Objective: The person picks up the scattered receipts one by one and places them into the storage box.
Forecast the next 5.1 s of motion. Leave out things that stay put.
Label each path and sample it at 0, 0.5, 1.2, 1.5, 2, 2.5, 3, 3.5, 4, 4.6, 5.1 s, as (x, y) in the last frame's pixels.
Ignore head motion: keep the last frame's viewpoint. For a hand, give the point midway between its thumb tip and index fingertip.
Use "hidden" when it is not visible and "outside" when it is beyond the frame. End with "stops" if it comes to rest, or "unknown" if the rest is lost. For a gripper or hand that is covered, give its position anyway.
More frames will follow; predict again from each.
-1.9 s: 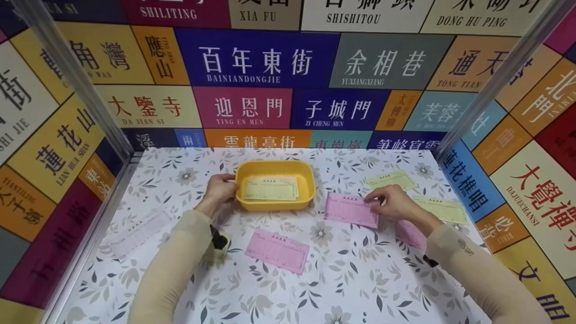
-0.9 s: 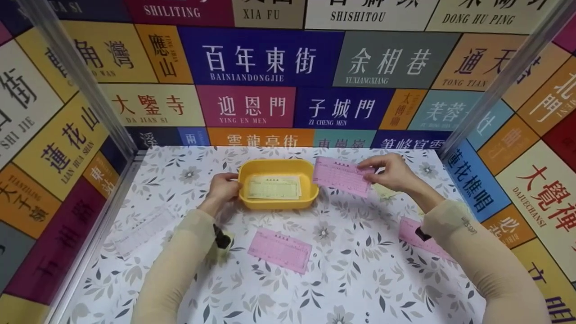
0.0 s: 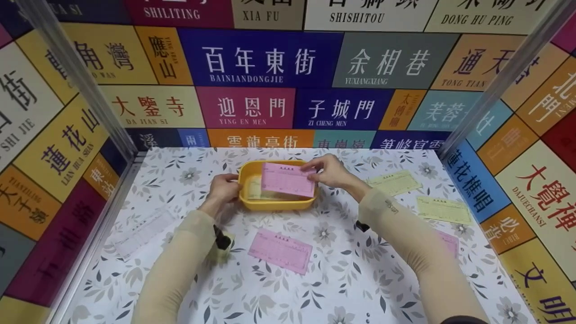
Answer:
pink receipt: (288, 179) (275, 186) stops
yellow receipt: (395, 184) (395, 184) (395, 184) (395, 184) (395, 184) (395, 184) (395, 184) (395, 184) (395, 184) (384, 176) (381, 179)
right hand: (311, 170) (298, 174) (295, 172) (298, 168) (310, 160) (334, 156) (365, 159) (390, 167) (403, 170) (398, 177) (393, 182)

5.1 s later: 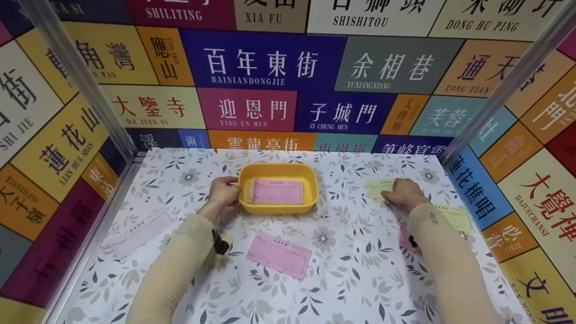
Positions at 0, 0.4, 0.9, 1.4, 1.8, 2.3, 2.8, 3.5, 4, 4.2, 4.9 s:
yellow receipt: (383, 189) (379, 189) (376, 189) (372, 189) (376, 190) (377, 190) (377, 189) (377, 193) (381, 191) (382, 189) (367, 174)
right hand: (395, 188) (391, 188) (386, 193) (390, 189) (397, 184) (397, 183) (398, 186) (397, 189) (402, 181) (402, 179) (389, 165)

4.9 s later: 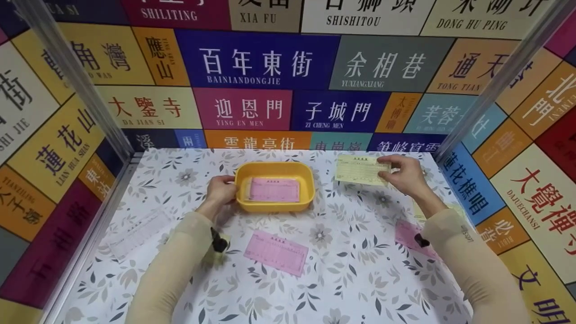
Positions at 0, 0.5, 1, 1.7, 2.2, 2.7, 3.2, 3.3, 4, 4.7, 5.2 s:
yellow receipt: (362, 170) (336, 165) (302, 171) (275, 184) (274, 188) stops
right hand: (383, 162) (359, 158) (324, 164) (295, 174) (294, 175) (300, 165) (313, 166) (316, 167) (340, 172) (373, 177) (395, 184)

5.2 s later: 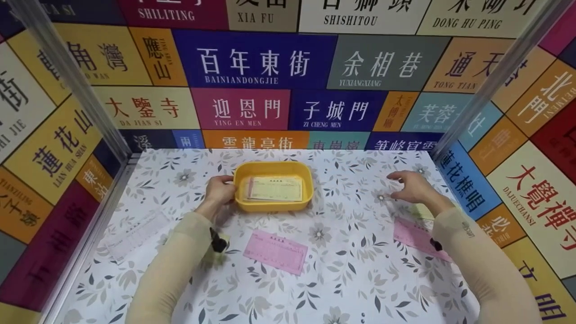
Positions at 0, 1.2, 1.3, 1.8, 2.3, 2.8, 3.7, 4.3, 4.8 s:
yellow receipt: (423, 212) (423, 212) (423, 212) (425, 206) (424, 203) (426, 201) (424, 202) (420, 195) (416, 188)
right hand: (393, 182) (442, 202) (444, 202) (444, 202) (442, 203) (444, 204) (444, 205) (446, 198) (438, 187)

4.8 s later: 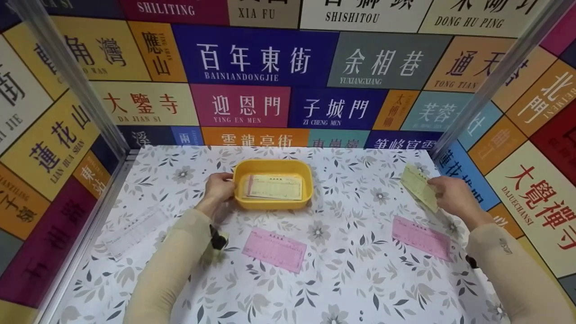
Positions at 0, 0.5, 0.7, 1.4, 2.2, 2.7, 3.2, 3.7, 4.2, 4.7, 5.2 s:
yellow receipt: (420, 187) (399, 178) (387, 173) (345, 166) (293, 170) (273, 182) (274, 185) stops
right hand: (437, 186) (417, 175) (406, 171) (365, 163) (312, 163) (291, 172) (292, 172) (292, 169) (294, 164) (309, 165) (326, 169)

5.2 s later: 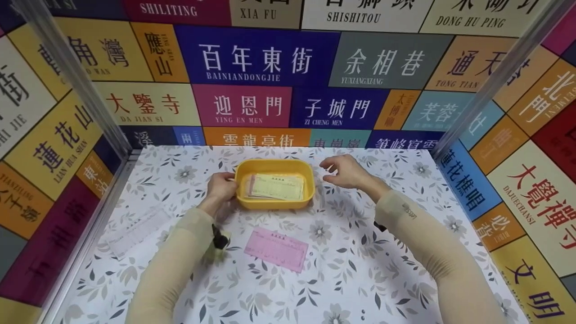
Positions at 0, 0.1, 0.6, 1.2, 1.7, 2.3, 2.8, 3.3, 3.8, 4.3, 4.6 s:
right hand: (327, 168) (331, 170) (351, 177) (376, 191) (399, 208) (427, 228) (433, 231) (433, 231) (434, 231) (433, 228) (435, 221)

